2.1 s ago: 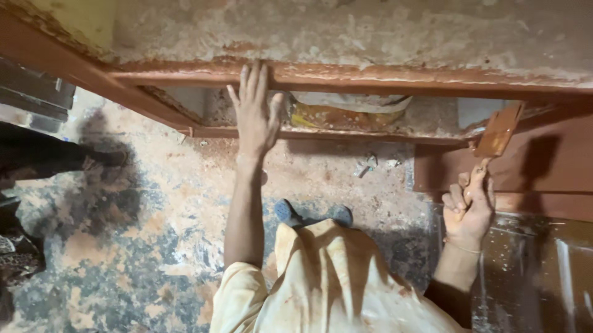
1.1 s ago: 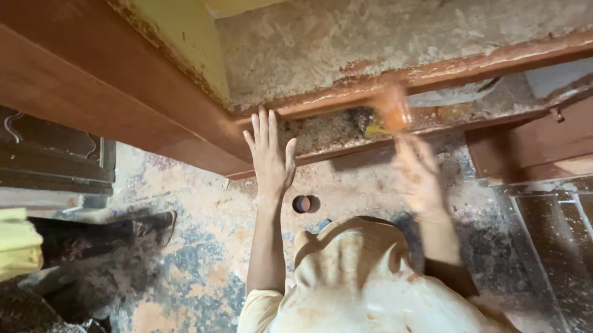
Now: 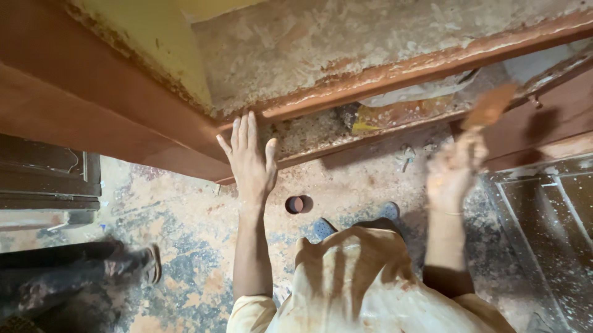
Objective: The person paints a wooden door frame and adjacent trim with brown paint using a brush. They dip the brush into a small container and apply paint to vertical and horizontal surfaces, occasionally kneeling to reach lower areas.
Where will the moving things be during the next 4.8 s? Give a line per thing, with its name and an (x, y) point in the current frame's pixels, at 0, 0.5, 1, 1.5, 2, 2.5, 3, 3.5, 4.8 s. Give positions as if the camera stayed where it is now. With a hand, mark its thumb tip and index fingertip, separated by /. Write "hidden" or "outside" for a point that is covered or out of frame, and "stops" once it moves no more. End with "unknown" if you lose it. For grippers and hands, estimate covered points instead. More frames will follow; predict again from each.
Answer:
paintbrush with wooden handle: (482, 115) (378, 111) (469, 104) (288, 140) (173, 194) (231, 165) (190, 145) (240, 176) (289, 186)
left hand: (273, 138)/(250, 113) (265, 135)/(245, 116) (266, 138)/(242, 118) (171, 180)/(154, 159) (155, 178)/(161, 153) (167, 170)/(178, 144) (164, 172)/(176, 148) (172, 177)/(184, 153) (194, 202)/(199, 184)
right hand: (471, 139)/(472, 131) (390, 155)/(390, 129) (465, 141)/(474, 122) (278, 174)/(287, 158) (219, 222)/(202, 203) (244, 194)/(239, 178) (221, 187)/(214, 161) (249, 198)/(245, 185) (295, 212)/(296, 200)

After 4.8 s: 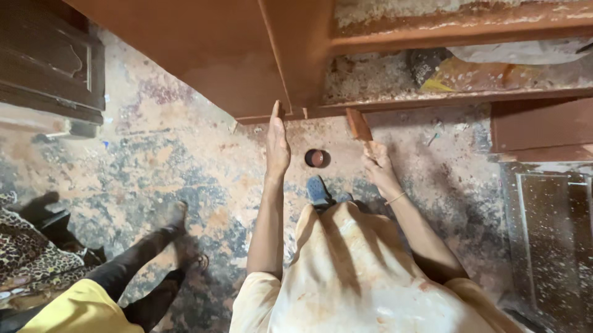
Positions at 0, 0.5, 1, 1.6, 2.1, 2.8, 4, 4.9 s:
paintbrush with wooden handle: (361, 131) (350, 162) (331, 164) (322, 151) (326, 165) (414, 149) (435, 147) (420, 140)
left hand: (277, 119)/(277, 102) (304, 155)/(294, 137) (317, 151)/(309, 138) (322, 146)/(314, 138) (311, 156)/(303, 147) (322, 149)/(312, 133) (322, 146)/(315, 130) (332, 147)/(326, 131)
right hand: (363, 160)/(365, 149) (355, 182)/(358, 170) (339, 170)/(336, 166) (317, 157)/(318, 152) (337, 174)/(330, 167) (410, 170)/(412, 159) (424, 164)/(429, 156) (414, 161)/(416, 155)

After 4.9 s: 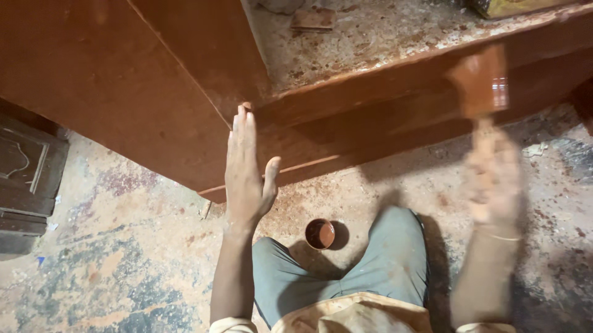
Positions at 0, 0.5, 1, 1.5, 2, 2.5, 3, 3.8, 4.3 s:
paintbrush with wooden handle: (483, 97) (390, 119) (469, 84) (412, 103) (286, 161) (415, 105) (203, 178) (291, 141) (197, 110)
left hand: (277, 156)/(247, 116) (281, 157)/(246, 117) (275, 157)/(240, 119) (273, 163)/(235, 126) (268, 163)/(230, 123) (241, 159)/(217, 126) (158, 211)/(129, 165) (217, 177)/(204, 134) (180, 188)/(168, 145)
right hand: (486, 151)/(487, 136) (396, 167)/(395, 158) (478, 147)/(479, 115) (402, 155)/(407, 147) (321, 200)/(314, 179) (410, 156)/(411, 148) (242, 215)/(231, 197) (303, 195)/(304, 176) (237, 176)/(231, 150)

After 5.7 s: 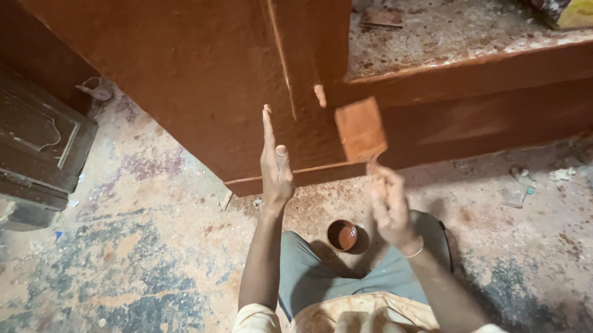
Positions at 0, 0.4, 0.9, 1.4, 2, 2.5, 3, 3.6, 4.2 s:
paintbrush with wooden handle: (364, 143) (319, 69) (432, 89) (306, 166) (515, 107) (374, 120) (501, 107) (418, 123) (335, 145)
left hand: (280, 147)/(263, 109) (282, 147)/(264, 108) (285, 147)/(267, 108) (272, 159)/(250, 117) (309, 148)/(288, 114) (314, 148)/(280, 111) (340, 149)/(310, 107) (340, 151)/(312, 108) (343, 150)/(316, 109)
right hand: (373, 184)/(375, 161) (381, 105)/(346, 85) (440, 153)/(454, 113) (332, 203)/(326, 182) (489, 154)/(498, 139) (398, 160)/(390, 140) (481, 152)/(481, 140) (435, 173)/(429, 147) (373, 185)/(366, 167)

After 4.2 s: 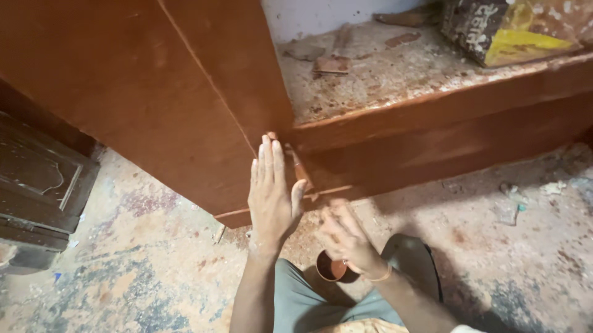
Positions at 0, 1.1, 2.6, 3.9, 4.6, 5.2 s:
paintbrush with wooden handle: (301, 173) (455, 132) (340, 167) (446, 141) (379, 147) (312, 177)
left hand: (304, 178)/(274, 141) (292, 180)/(262, 143) (291, 174)/(265, 144) (288, 171)/(268, 142) (277, 182)/(269, 140) (272, 181)/(267, 140)
right hand: (340, 209)/(333, 192) (481, 170)/(468, 154) (363, 208)/(361, 191) (449, 185)/(448, 164) (399, 197)/(395, 175) (351, 211)/(342, 195)

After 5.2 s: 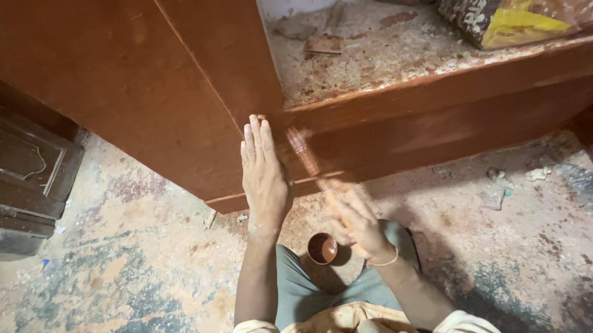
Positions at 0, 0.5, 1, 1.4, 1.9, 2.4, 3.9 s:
paintbrush with wooden handle: (308, 160) (501, 126) (309, 154) (492, 123) (315, 154) (453, 117) (312, 152)
right hand: (346, 194)/(338, 178) (481, 156)/(483, 144) (345, 194)/(336, 179) (477, 163)/(480, 143) (351, 191)/(338, 176) (445, 162)/(445, 148) (346, 191)/(336, 175)

